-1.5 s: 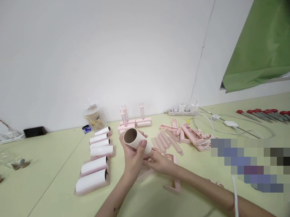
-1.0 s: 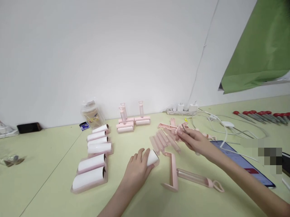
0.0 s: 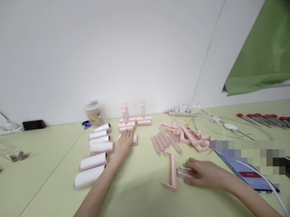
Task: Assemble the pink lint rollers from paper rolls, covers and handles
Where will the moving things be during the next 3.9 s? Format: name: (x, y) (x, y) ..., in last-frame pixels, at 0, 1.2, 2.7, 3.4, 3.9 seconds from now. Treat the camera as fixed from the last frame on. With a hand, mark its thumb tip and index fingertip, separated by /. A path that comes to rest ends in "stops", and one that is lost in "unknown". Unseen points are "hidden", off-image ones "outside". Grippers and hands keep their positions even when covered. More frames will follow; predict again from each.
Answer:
translucent pink roller cover: (134, 143) (128, 144) stops
pink roller frame: (173, 172) (126, 172) hidden hidden hidden
translucent pink handle tube: (187, 174) (189, 158) (159, 183) (156, 190) (156, 187)
pink heart-shaped handle cap: hidden hidden (167, 175) (165, 182) (164, 174)
left hand: (132, 141)/(135, 129) (127, 167)/(127, 165) (167, 184)/(166, 188) (167, 192)/(165, 191) (166, 185)/(162, 183)
right hand: (190, 181)/(196, 178) (190, 168)/(198, 171) (185, 169)/(187, 174) (176, 187)/(177, 195) (176, 160)/(170, 163)

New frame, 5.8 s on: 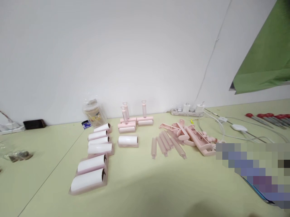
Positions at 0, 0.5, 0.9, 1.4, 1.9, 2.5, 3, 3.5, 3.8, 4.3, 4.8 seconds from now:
translucent pink handle tube: hidden (153, 149) (149, 143) (150, 142) (147, 143) stops
thin metal prying tool: hidden hidden hidden (169, 128) (147, 112) (170, 168) (214, 211) (181, 192) (170, 185) (158, 183) (175, 200)
white paper roll: (145, 122) (145, 122) (145, 122) (145, 122) (145, 122) (150, 176) (149, 187) (139, 198) (144, 200) (145, 202) (150, 203)
translucent pink roller cover: (145, 124) (145, 124) (145, 124) (145, 124) (145, 124) (149, 180) (138, 162) (142, 160) stops
pink roller frame: (145, 119) (145, 119) (145, 119) (145, 119) (145, 119) (149, 169) (163, 187) (150, 196) (154, 201) (155, 205) (161, 210)
translucent pink handle tube: (145, 111) (145, 111) (145, 111) (145, 111) (147, 110) (161, 163) (198, 194) (170, 196) (172, 205) (171, 211) outside
pink heart-shaped handle cap: (144, 102) (144, 102) (144, 102) (144, 102) (148, 102) (165, 153) (254, 204) (194, 198) hidden hidden hidden

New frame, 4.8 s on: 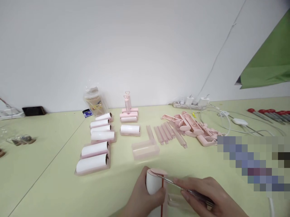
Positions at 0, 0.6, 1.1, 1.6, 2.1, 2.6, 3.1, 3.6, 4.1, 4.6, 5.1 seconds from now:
thin metal prying tool: (179, 186) (168, 176) (172, 179) (181, 178) (187, 152) (175, 151) (174, 152) (191, 147) (181, 141) (152, 144) (151, 143)
white paper roll: (154, 188) (150, 186) (150, 184) (155, 177) (162, 167) (164, 181) (163, 183) (149, 171) (147, 157) stops
pink roller frame: (164, 194) (160, 191) (159, 189) (166, 181) (174, 173) (175, 178) (175, 181) (185, 167) (182, 164) (185, 172) (185, 172)
translucent pink handle tube: (175, 201) (170, 193) (169, 191) (176, 183) (185, 175) (186, 172) hidden hidden hidden hidden hidden
pink heart-shaped handle cap: hidden hidden hidden hidden hidden (204, 170) (205, 171) (222, 175) stops
round pink roll end plug: hidden hidden hidden (155, 160) (162, 156) (158, 159) (156, 160) (139, 154) (150, 152) (150, 153) (150, 150)
left hand: (166, 191)/(161, 181) (160, 180)/(156, 173) (160, 176)/(153, 174) (167, 169)/(156, 166) (174, 165)/(166, 157) (174, 170)/(163, 162) (173, 170)/(162, 162) (156, 158)/(146, 152) (152, 160)/(149, 152) (144, 160)/(147, 150) (143, 158)/(147, 148)
right hand: (185, 192)/(171, 177) (179, 186)/(166, 173) (177, 190)/(166, 178) (184, 183)/(180, 178) (191, 163)/(185, 164) (173, 156)/(174, 162) (173, 158)/(174, 164) (185, 149)/(186, 156) (180, 148)/(177, 153) (151, 154)/(148, 152) (151, 151)/(147, 148)

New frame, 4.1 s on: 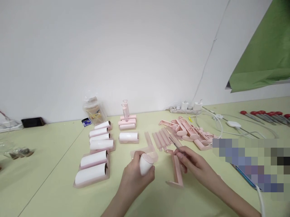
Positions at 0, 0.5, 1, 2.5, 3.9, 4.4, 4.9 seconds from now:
thin metal prying tool: (177, 146) (150, 151) (149, 149) (150, 127) (198, 139) (191, 166) (191, 176)
white paper roll: (145, 165) (144, 165) (145, 164) (145, 140) (134, 148) (127, 138) (127, 138)
translucent pink roller cover: (144, 153) (144, 153) (144, 153) (144, 153) (136, 154) (128, 144) (128, 144)
pink roller frame: (177, 169) (179, 177) (179, 177) (179, 177) (179, 177) (178, 170) (154, 190)
translucent pink handle tube: hidden hidden hidden hidden (196, 173) (192, 172) (186, 173)
pink heart-shaped handle cap: (217, 179) (217, 178) (217, 178) (217, 178) (217, 178) (222, 182) hidden
left hand: (150, 167)/(147, 159) (143, 168)/(145, 157) (142, 165)/(145, 155) (152, 141)/(147, 132) (136, 152)/(141, 143) (150, 153)/(149, 147) unknown
right hand: (176, 154)/(175, 159) (149, 161)/(146, 159) (149, 158)/(146, 155) (149, 132)/(142, 130) (191, 143)/(192, 146) (194, 178)/(191, 167) (175, 208)/(173, 206)

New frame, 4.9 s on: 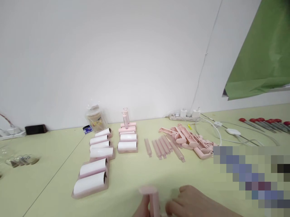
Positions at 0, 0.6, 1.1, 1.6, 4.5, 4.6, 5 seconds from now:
thin metal prying tool: (191, 186) (192, 201) (184, 205) (176, 211) hidden hidden (156, 122)
pink roller frame: (153, 200) (134, 165) (187, 125) (182, 133) stops
translucent pink handle tube: (186, 182) (178, 183) (176, 198) (168, 199) (147, 150) stops
right hand: outside (182, 188)/(180, 183) (180, 205)/(179, 196) (174, 190)/(173, 189) unknown

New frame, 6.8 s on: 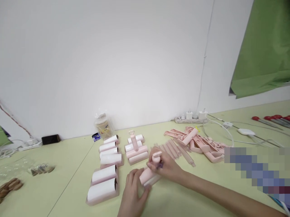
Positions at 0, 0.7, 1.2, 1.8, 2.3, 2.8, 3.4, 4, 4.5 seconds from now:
thin metal prying tool: (159, 166) (177, 167) (191, 167) (183, 194) (171, 194) (180, 180) (188, 168) (154, 166) (160, 137)
white paper roll: (153, 180) (164, 196) (159, 201) (160, 207) (162, 209) (163, 204) (157, 183) (151, 180) (145, 167)
translucent pink roller cover: (154, 182) (153, 171) stops
pink roller frame with heart-topped handle: (151, 171) (176, 194) (171, 209) (171, 211) (173, 216) (174, 199) (191, 195) stops
round pink roll end plug: hidden hidden hidden hidden hidden (155, 185) (158, 177) (154, 174) (163, 152)
left hand: (145, 184)/(142, 168) (156, 180)/(169, 182) (167, 204)/(164, 185) (169, 200)/(165, 187) (172, 207)/(168, 197) (172, 190)/(162, 187) (166, 184)/(157, 174) (153, 180)/(150, 174) (152, 169)/(146, 157)
right hand: (148, 163)/(150, 163) (209, 201)/(201, 190) (195, 178)/(187, 175) (187, 197)/(172, 190) (196, 209)/(173, 194) unknown

